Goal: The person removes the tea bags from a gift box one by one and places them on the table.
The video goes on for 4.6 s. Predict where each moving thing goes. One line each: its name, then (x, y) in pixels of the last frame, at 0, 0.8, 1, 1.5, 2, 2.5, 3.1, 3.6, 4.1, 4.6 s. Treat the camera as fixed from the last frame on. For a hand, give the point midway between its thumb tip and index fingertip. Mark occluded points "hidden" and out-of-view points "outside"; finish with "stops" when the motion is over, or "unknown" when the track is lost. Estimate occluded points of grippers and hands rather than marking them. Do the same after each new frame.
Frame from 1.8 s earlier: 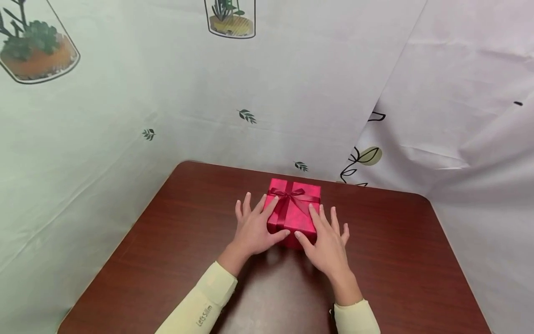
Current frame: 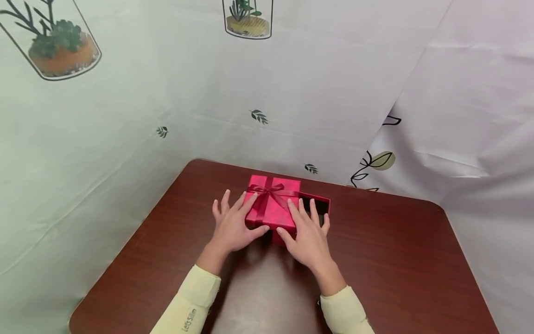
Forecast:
red gift box lid with bow: (273, 203) (254, 202) (249, 203) (240, 207) (235, 209) (231, 210) (230, 213) stops
left hand: (256, 212) (239, 213) (234, 213) unknown
right hand: (280, 217) (261, 217) (257, 217) (246, 222) (240, 225) (236, 225) (232, 228) stops

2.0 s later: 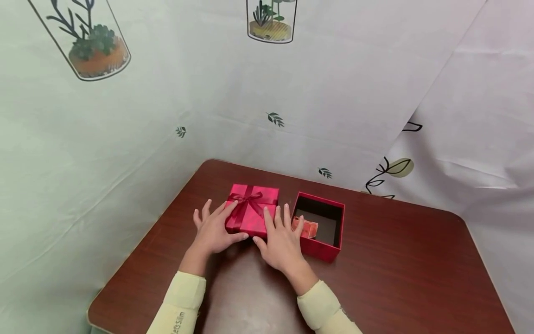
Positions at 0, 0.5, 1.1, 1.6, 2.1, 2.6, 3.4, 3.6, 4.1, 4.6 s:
red gift box lid with bow: (251, 210) (247, 211) (246, 213) (243, 214) (244, 215) stops
left hand: (235, 220) (232, 222) (230, 224) (228, 225) (228, 226) (228, 227) (229, 229) (229, 229) (233, 226) (237, 222)
right hand: (254, 225) (251, 226) (247, 228) (244, 230) (245, 230) (246, 231) (246, 233) (247, 233) (244, 229) (245, 225)

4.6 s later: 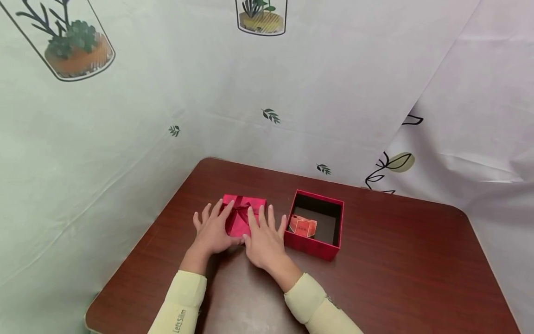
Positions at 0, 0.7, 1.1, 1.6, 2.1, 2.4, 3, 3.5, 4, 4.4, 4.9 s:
left hand: (233, 222) (241, 218) (254, 221) (266, 223) (278, 222) (283, 222) unknown
right hand: (241, 226) (258, 217) (267, 215) unknown

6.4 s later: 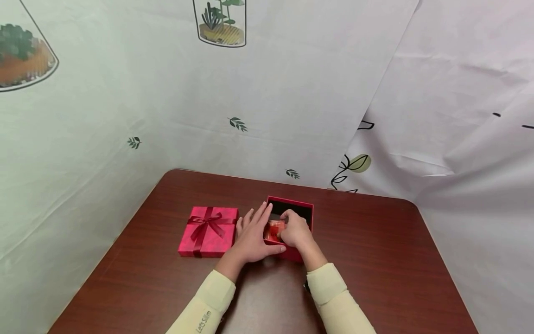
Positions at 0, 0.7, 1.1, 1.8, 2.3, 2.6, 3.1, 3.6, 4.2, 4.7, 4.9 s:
orange and black tea bag: (278, 231) (283, 225) (293, 218) (301, 217) (310, 218) (314, 219) (321, 222) (328, 223) stops
right hand: (276, 229) (286, 217) (298, 212) (307, 211) (318, 211) (324, 212) (331, 215) (337, 217) stops

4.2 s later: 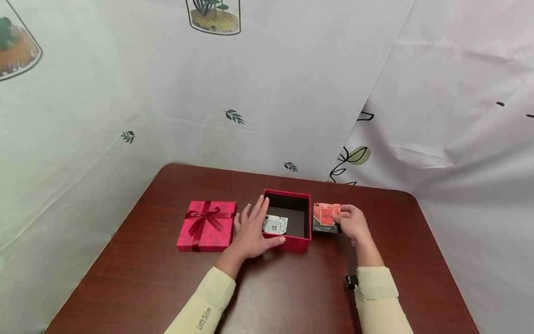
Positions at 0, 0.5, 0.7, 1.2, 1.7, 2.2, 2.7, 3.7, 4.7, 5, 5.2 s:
right hand: (335, 212) (335, 212) (334, 213) (333, 213) (331, 217) (332, 219) (337, 215) (325, 196) (290, 208) (283, 214) (280, 217)

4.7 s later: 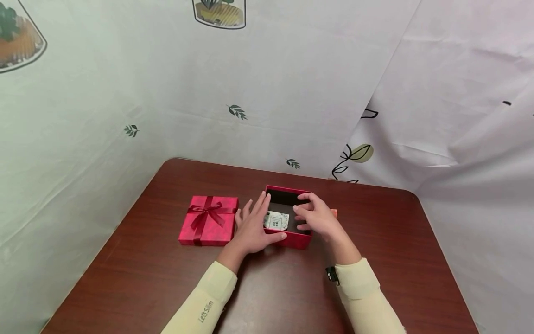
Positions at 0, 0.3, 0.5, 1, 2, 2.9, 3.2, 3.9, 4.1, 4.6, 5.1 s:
white and black tea bag: (276, 221) (276, 221) (276, 221) (276, 221) (276, 220) (275, 220) (275, 219) (278, 213) (279, 210) (285, 204) (293, 202)
right hand: (292, 204) (285, 210) (282, 213) (276, 218) (275, 221) (272, 223) (273, 222) (276, 216) (277, 214) (285, 210) (295, 208)

